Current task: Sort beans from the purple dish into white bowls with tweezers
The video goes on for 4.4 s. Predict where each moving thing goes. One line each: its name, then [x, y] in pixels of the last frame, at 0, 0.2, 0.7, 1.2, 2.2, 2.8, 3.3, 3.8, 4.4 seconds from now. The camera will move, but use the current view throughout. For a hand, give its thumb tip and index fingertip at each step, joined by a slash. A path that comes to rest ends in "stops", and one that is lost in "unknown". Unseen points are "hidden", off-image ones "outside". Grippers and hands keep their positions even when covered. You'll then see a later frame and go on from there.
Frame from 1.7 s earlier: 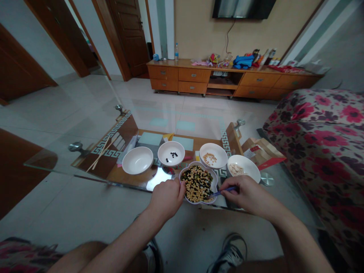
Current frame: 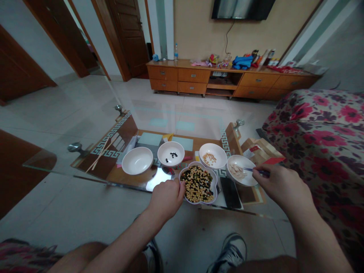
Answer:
purple tweezers: [255, 170] [254, 167] [229, 180] [224, 189] [222, 188] [226, 183] [254, 169] [254, 174] [256, 167]
right hand: [255, 171]/[255, 173] [252, 167]/[252, 168] [225, 181]/[222, 183] [223, 190]/[218, 192] [221, 187]/[218, 193] [225, 181]/[221, 186] [252, 168]/[251, 171] [251, 172]/[253, 178] [255, 166]/[255, 169]

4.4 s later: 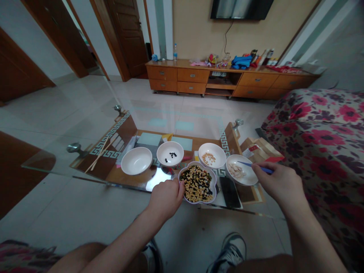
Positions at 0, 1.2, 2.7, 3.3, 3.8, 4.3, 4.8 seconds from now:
purple tweezers: [255, 166] [224, 186] [221, 190] [227, 181] [253, 171] [248, 174] [246, 167]
right hand: [254, 165]/[254, 168] [222, 186]/[219, 190] [220, 188]/[218, 195] [226, 179]/[221, 183] [252, 171]/[250, 171] [245, 173]/[244, 177] [246, 168]/[245, 169]

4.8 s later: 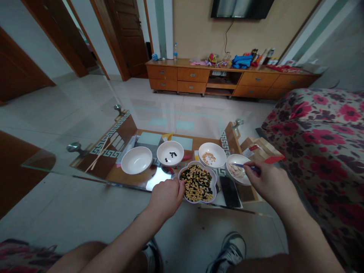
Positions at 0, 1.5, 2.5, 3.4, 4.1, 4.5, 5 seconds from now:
purple tweezers: [246, 167] [218, 181] [216, 181] [221, 177] [256, 172] [255, 175] [249, 164]
right hand: [246, 167]/[245, 168] [218, 181]/[215, 183] [217, 182]/[214, 185] [219, 177]/[215, 177] [257, 172]/[257, 175] [253, 174]/[256, 178] [246, 164]/[247, 164]

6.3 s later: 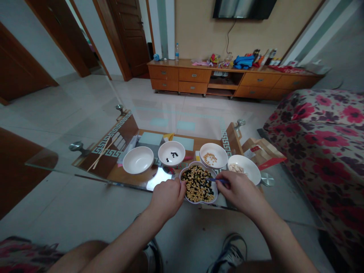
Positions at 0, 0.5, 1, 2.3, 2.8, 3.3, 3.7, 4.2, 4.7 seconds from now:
purple tweezers: [216, 180] [214, 183] [211, 184] [244, 168] [249, 173] [247, 165] [228, 167] [216, 178] [215, 183]
right hand: [218, 181]/[216, 182] [216, 184]/[214, 186] [215, 184]/[211, 186] [242, 168]/[243, 170] [249, 172]/[250, 174] [244, 164]/[245, 165] [227, 168]/[225, 168] [216, 178]/[214, 180] [217, 185]/[215, 187]

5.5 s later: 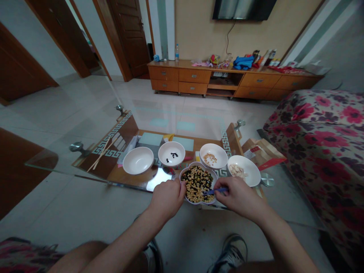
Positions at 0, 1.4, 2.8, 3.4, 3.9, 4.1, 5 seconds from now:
purple tweezers: [214, 191] [221, 179] [253, 171] [251, 172] [251, 173] [251, 173] [250, 175]
right hand: [217, 192]/[215, 195] [220, 180]/[216, 182] [253, 172]/[250, 170] [254, 175]/[246, 169] [250, 174]/[245, 172] [252, 175]/[247, 172] [247, 176]/[244, 174]

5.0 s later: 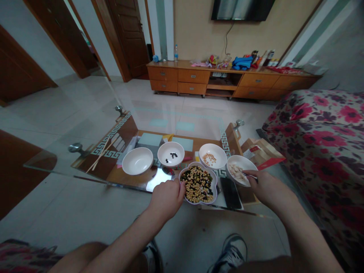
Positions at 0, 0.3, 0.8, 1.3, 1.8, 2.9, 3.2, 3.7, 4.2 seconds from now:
purple tweezers: [249, 175] [248, 176] [245, 167] [223, 177] [217, 177] [214, 181] [212, 181] [210, 176] [211, 179]
right hand: [246, 175]/[243, 173] [247, 176]/[241, 174] [241, 167]/[242, 170] [219, 176]/[219, 180] [217, 177]/[215, 180] [215, 181]/[210, 182] [212, 181]/[208, 182] [210, 176]/[207, 178] [211, 179]/[211, 183]

